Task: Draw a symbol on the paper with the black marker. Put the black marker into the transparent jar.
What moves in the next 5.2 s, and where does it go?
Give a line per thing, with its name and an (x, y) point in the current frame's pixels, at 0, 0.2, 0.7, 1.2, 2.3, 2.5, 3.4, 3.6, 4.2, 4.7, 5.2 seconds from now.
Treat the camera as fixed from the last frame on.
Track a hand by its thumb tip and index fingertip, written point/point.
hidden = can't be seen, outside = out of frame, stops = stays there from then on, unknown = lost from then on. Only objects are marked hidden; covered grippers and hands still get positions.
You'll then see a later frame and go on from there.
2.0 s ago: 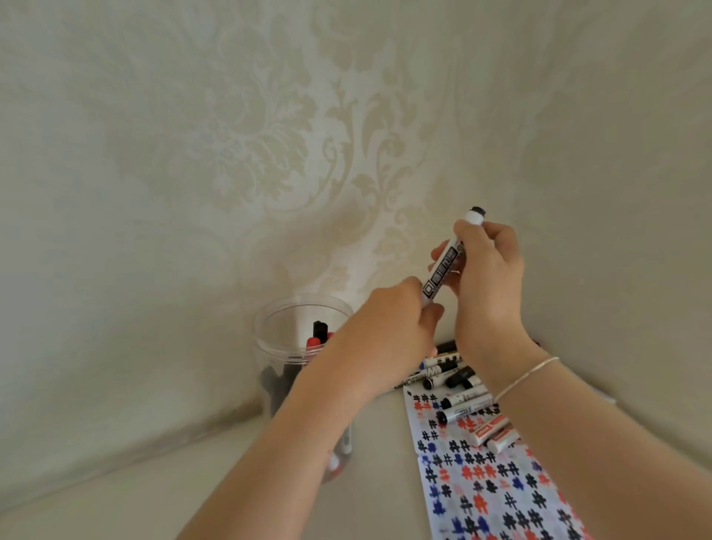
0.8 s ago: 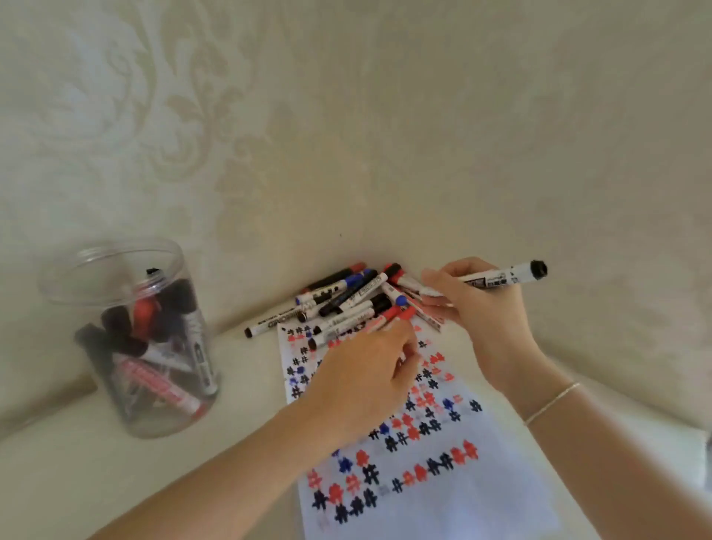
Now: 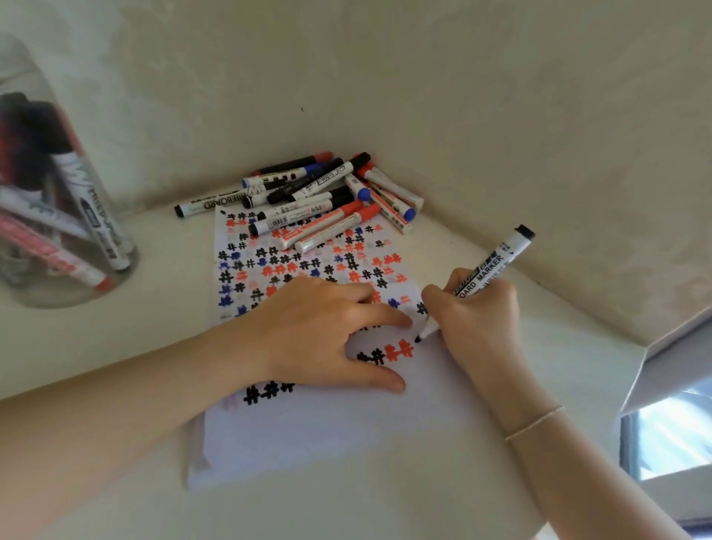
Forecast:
white board marker with black cap: (476, 283) (475, 279) (483, 279) (482, 280) (464, 290) (442, 294) (386, 282) (374, 193) outside outside (2, 106)
black-capped marker labelled WHITEBOARD: (220, 200) (220, 200) (220, 200) (220, 200) (220, 200) (220, 200) (220, 200) (220, 200) (220, 200) (164, 161) (155, 55)
left hand: (410, 382)/(415, 315) (410, 385)/(414, 315) (411, 383)/(414, 315) (411, 386)/(415, 314) (380, 301)/(391, 268) (388, 308)/(398, 278) (383, 272)/(370, 276) (368, 181)/(346, 171) unknown
right hand: (431, 298)/(448, 313) (434, 297)/(447, 308) (437, 299)/(452, 311) (434, 296)/(451, 312) (444, 264)/(458, 288) (419, 272)/(429, 294) (417, 248)/(440, 297) (418, 166)/(424, 215) (173, 117)/(175, 126) (173, 162)/(164, 151) (149, 18)/(159, 19)

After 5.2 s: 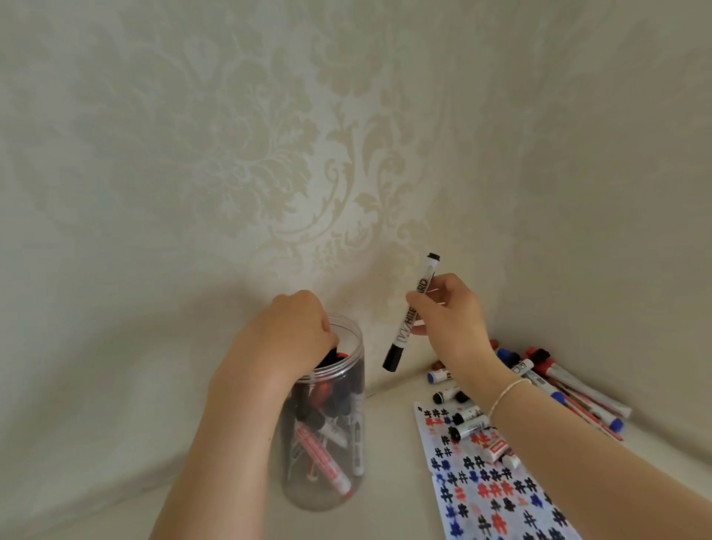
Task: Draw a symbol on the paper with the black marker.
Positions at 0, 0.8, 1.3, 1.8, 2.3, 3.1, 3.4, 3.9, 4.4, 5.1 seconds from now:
black-capped marker labelled WHITEBOARD: (412, 312) (516, 290) (544, 300) (527, 291) (602, 318) outside outside outside outside outside
left hand: (330, 334)/(324, 354) (505, 320)/(515, 352) (529, 321)/(520, 360) (508, 323)/(524, 311) (551, 410)/(508, 381) outside outside outside outside outside/(657, 517)
right hand: (409, 289)/(415, 289) (462, 287)/(500, 304) (480, 290)/(523, 308) (467, 286)/(488, 311) (545, 302)/(592, 324) outside outside outside outside outside

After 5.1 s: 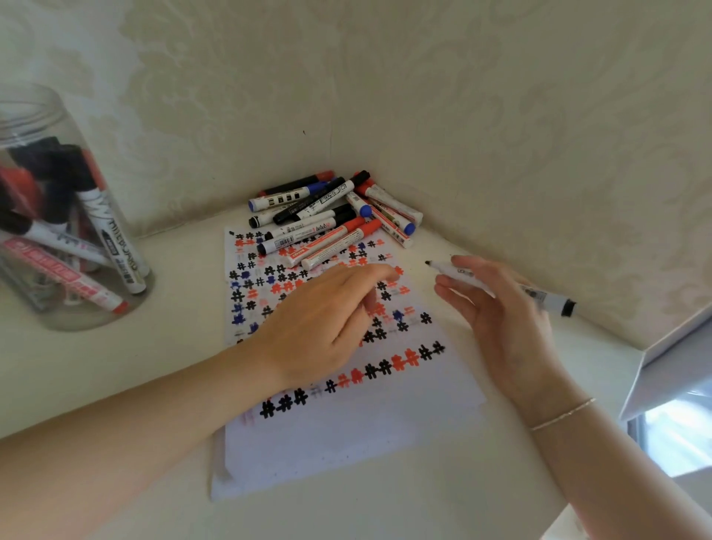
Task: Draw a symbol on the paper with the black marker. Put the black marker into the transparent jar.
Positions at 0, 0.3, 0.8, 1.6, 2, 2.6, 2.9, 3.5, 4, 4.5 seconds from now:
black-capped marker labelled WHITEBOARD: (501, 288) (485, 288) (449, 297) (367, 172) (326, 131) outside outside (45, 146) hidden hidden
black-capped marker labelled WHITEBOARD: (268, 218) (268, 218) (268, 218) hidden hidden hidden hidden (199, 150) (172, 17) outside
left hand: (371, 301)/(398, 276) (381, 303)/(382, 269) (387, 314)/(389, 289) (329, 164)/(341, 204) (288, 83)/(294, 113) outside outside (29, 133)/(30, 134) (174, 14)/(201, 48) (280, 79)/(298, 111)
right hand: (467, 260)/(460, 269) (473, 265)/(475, 281) (438, 273)/(445, 295) (404, 118)/(427, 144) (376, 124)/(380, 132) (251, 229)/(247, 199) (259, 242)/(250, 214) (207, 156)/(196, 143) outside (223, 33)/(263, 39)

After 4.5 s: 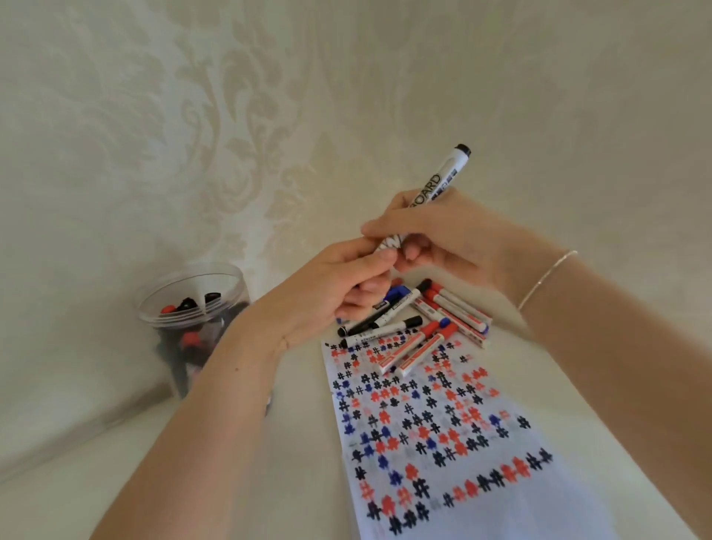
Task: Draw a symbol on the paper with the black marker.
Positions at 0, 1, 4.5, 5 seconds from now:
black-capped marker labelled WHITEBOARD: (417, 206) (478, 234) (488, 386) (469, 330)
left hand: (396, 254)/(410, 273) (447, 274)/(458, 300) (391, 427)/(383, 404) (374, 402)/(384, 358)
right hand: (358, 231)/(386, 232) (427, 258)/(439, 267) (416, 383)/(434, 404) (420, 314)/(421, 333)

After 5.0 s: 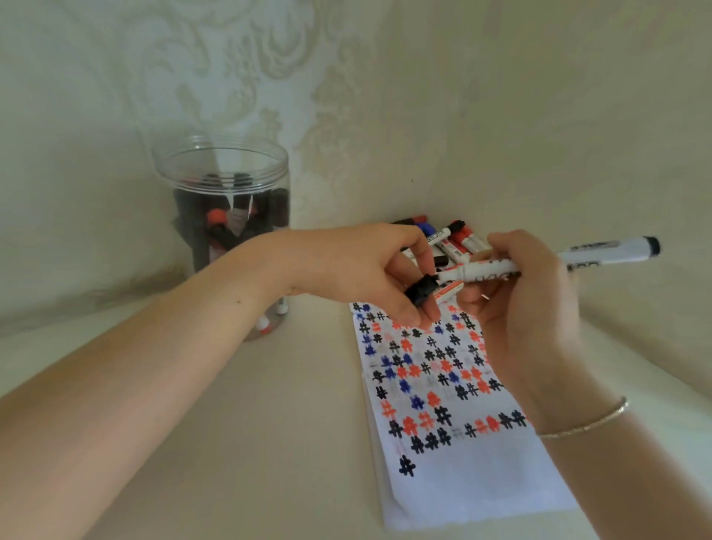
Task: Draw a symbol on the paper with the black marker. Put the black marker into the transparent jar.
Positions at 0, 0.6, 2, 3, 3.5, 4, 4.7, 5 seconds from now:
black-capped marker labelled WHITEBOARD: (547, 262) (517, 265) (420, 194) (253, 121) (265, 183) hidden hidden hidden
ink-smudged white marker with black cap: (401, 266) (401, 266) (401, 266) (335, 205) (332, 139) (387, 8) (557, 156) (522, 354)
left hand: (415, 323)/(429, 281) (412, 331)/(420, 298) (414, 147)/(393, 167) (259, 26)/(264, 45) (269, 137)/(275, 155) (358, 81)/(359, 109) (433, 275)/(403, 272) (424, 428)/(401, 413)
right hand: (486, 238)/(491, 255) (460, 249)/(478, 263) (438, 197)/(447, 202) (332, 208)/(329, 203) (343, 108)/(347, 102) (314, 27)/(361, 38) (488, 117)/(488, 150) (443, 355)/(458, 369)

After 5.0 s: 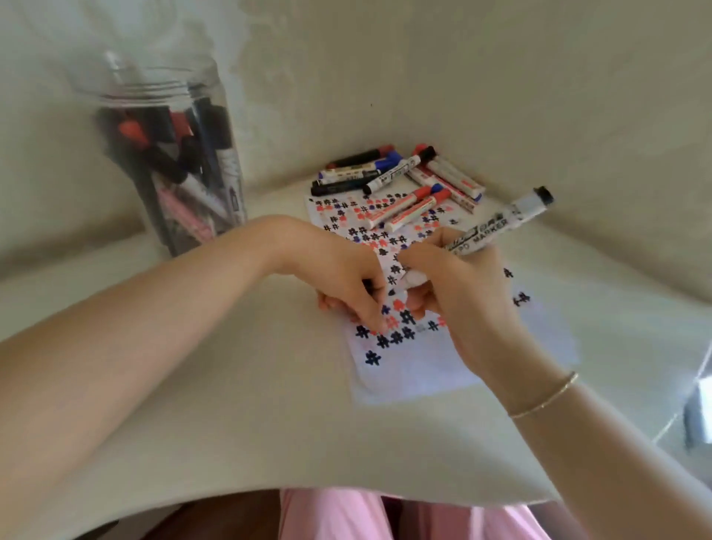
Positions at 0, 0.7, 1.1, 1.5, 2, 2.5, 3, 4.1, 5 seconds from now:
ink-smudged white marker with black cap: (469, 241) (435, 273) (433, 278) (431, 278) (426, 277) (432, 271) (426, 273) (466, 275) (414, 77)
left hand: (389, 329)/(365, 317) (374, 336)/(361, 320) (375, 336)/(362, 317) (374, 336)/(364, 319) (373, 334)/(364, 317) (375, 333)/(362, 316) (376, 336)/(364, 318) (385, 302)/(403, 283) (360, 106)/(360, 144)
right hand: (400, 258)/(413, 267) (385, 301)/(397, 310) (382, 302)/(403, 319) (376, 301)/(396, 319) (377, 302)/(398, 320) (380, 297)/(405, 313) (382, 296)/(398, 319) (417, 256)/(431, 275) (453, 29)/(478, 46)

